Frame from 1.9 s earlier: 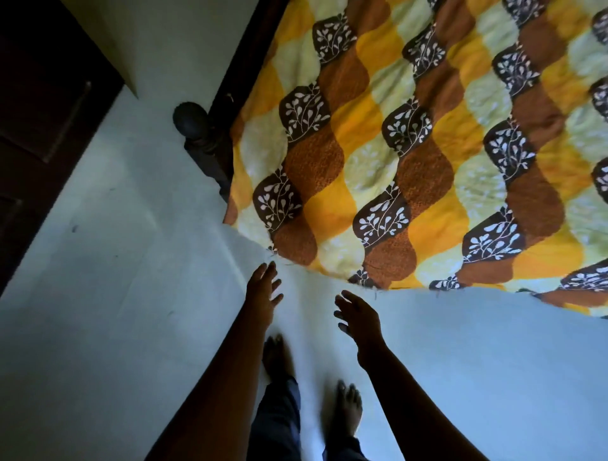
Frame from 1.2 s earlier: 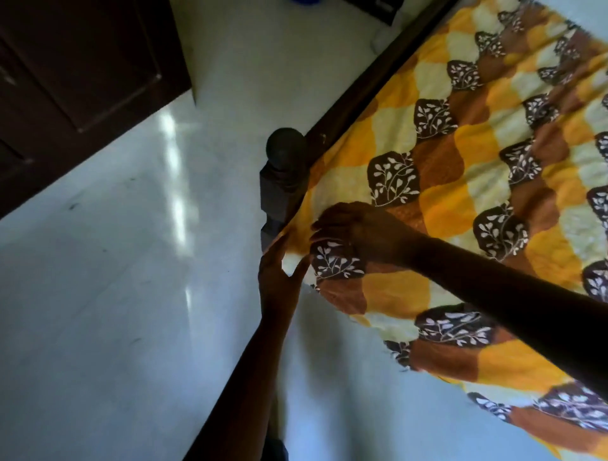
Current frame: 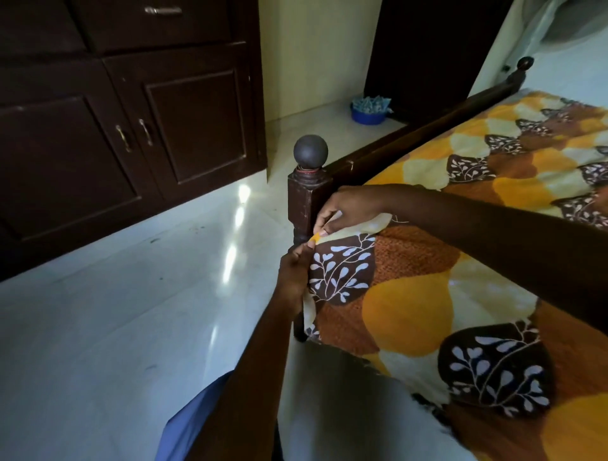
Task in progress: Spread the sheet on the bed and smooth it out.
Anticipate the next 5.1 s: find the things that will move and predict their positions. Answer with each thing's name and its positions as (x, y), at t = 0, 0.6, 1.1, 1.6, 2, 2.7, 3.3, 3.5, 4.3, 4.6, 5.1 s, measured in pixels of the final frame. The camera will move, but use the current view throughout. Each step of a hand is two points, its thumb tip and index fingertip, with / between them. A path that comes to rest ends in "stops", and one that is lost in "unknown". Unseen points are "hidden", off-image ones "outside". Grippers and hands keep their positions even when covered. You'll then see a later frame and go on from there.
orange and brown patterned bedsheet: (475, 257) (511, 221) (512, 235) (504, 268) (508, 269) (524, 276) outside outside outside outside outside
left hand: (311, 241)/(323, 248) (330, 242)/(334, 244) (320, 253)/(318, 251) (331, 281)/(332, 275) (330, 268)/(343, 272) (336, 291)/(348, 287) (431, 339)/(469, 369) (424, 330)/(474, 364) (407, 337)/(429, 352) (392, 327)/(443, 346) (433, 365)/(451, 368)
right hand: (320, 231)/(315, 232) (322, 221)/(321, 224) (332, 204)/(327, 204) (386, 307)/(377, 302) (398, 311)/(388, 293) (405, 328)/(397, 315) (505, 445)/(482, 448) (500, 451)/outside (556, 454)/(537, 428) (567, 455)/(521, 417) outside

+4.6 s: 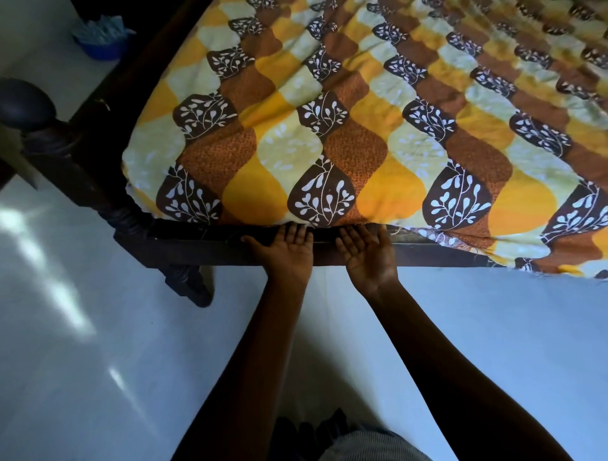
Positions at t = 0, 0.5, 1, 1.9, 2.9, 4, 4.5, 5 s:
orange and brown patterned bedsheet: (375, 124) (377, 117) (477, 130) (490, 141) (503, 147) (541, 128) outside outside
left hand: (250, 230)/(294, 217) (292, 233)/(306, 226) (456, 245)/(467, 242) (483, 234)/(492, 242) (449, 232)/(472, 233) (507, 247)/(516, 244) outside outside
right hand: (379, 224)/(355, 223) (393, 248)/(384, 240) (521, 253)/(498, 252) (543, 254)/(548, 269) (579, 233)/(546, 223) (584, 270)/(569, 264) outside outside

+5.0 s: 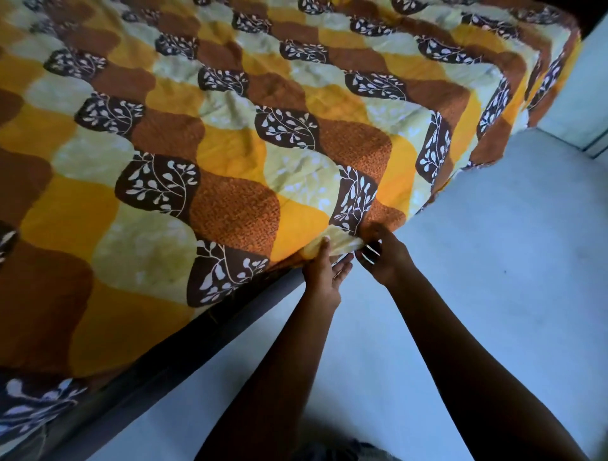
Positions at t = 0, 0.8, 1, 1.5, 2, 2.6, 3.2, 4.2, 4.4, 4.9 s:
orange and brown patterned bedsheet: (247, 152) (293, 132) (288, 130) (271, 135) (280, 132) (360, 101) (356, 90) (401, 59) (366, 55) (280, 94)
left hand: (330, 237)/(337, 246) (313, 228)/(327, 212) (314, 226)/(330, 217) (264, 264)/(288, 240) (298, 266)/(306, 251) (400, 181)/(395, 183) (421, 171)/(407, 168) (452, 139)/(455, 129) (396, 113)/(376, 96) (344, 151)/(328, 130)
right hand: (367, 228)/(367, 232) (388, 210)/(371, 204) (377, 181)/(371, 185) (354, 229)/(326, 225) (356, 226)/(345, 220) (426, 186)/(409, 202) (431, 175)/(428, 171) (460, 149)/(448, 142) (409, 111)/(394, 104) (353, 127)/(344, 112)

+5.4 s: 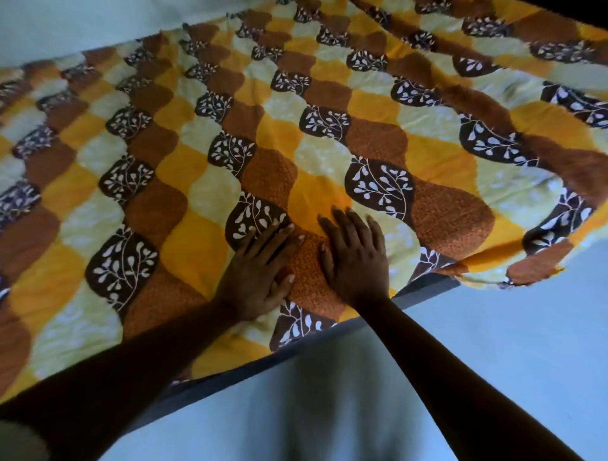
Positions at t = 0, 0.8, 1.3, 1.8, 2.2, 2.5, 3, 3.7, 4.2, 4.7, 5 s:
orange and brown patterned bedsheet: (280, 171) (311, 159) (311, 159) (311, 159) (391, 108) (379, 142) (381, 137) (378, 129) (370, 120) (360, 120) (360, 120)
left hand: (295, 271)/(295, 238) outside outside outside outside outside outside outside outside outside outside
right hand: (323, 242)/(327, 220) outside outside outside outside outside outside outside outside outside outside

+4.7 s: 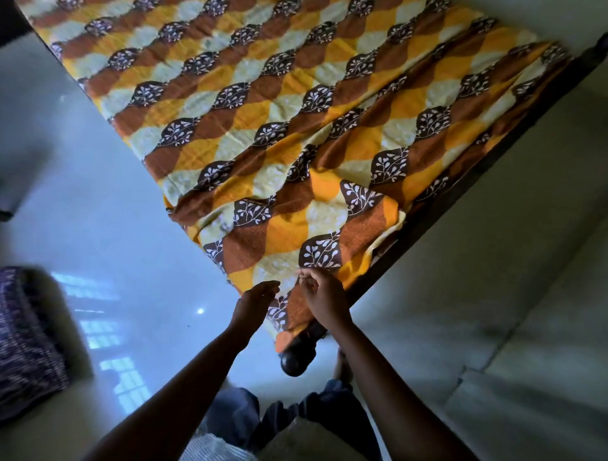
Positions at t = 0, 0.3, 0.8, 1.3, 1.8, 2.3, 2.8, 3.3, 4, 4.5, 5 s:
orange and brown patterned bedsheet: (280, 119) (280, 119) (283, 171) (294, 197) (288, 196) (279, 196) (259, 203) (258, 205) (261, 224) (254, 229) (238, 229)
left hand: (268, 294)/(278, 288) (209, 306)/(218, 306) (201, 341)/(208, 340) (252, 333)/(259, 334) (264, 348)/(264, 347) (261, 343)/(271, 344) (266, 352)/(271, 346) (243, 310)/(251, 319) (237, 289)/(264, 305) (239, 294)/(253, 302) (222, 263)/(253, 269)
right hand: (301, 282)/(293, 274) (255, 308)/(254, 300) (241, 353)/(254, 354) (273, 339)/(279, 345) (270, 353)/(270, 350) (279, 341)/(277, 355) (265, 344)/(270, 349) (275, 338)/(270, 347) (278, 338)/(276, 323) (265, 348)/(270, 331) (261, 307)/(262, 292)

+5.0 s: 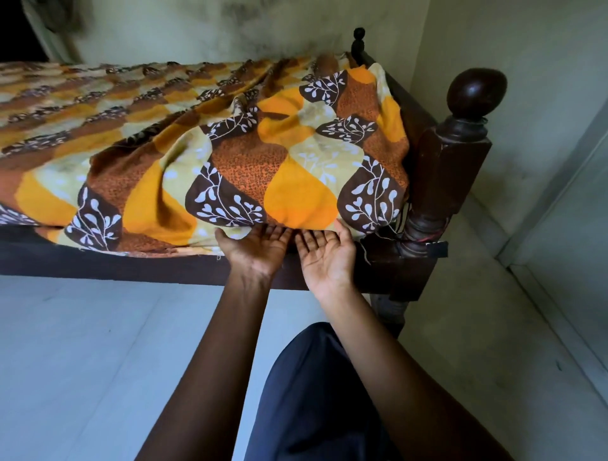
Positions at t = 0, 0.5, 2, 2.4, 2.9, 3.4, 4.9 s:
orange and brown patterned bedsheet: (223, 152) (201, 148) (178, 148) (167, 149) (176, 142) (182, 151) (142, 133)
left hand: (226, 217)/(274, 210) (187, 269)/(197, 255) (102, 222)/(79, 223) (106, 218)/(129, 222) (119, 226)/(138, 221) (26, 241)/(75, 236) (198, 196)/(195, 168)
right hand: (334, 216)/(315, 209) (280, 252)/(269, 244) (189, 238)/(180, 234) (199, 210)/(190, 211) (210, 216)/(195, 213) (155, 236)/(157, 231) (228, 190)/(215, 178)

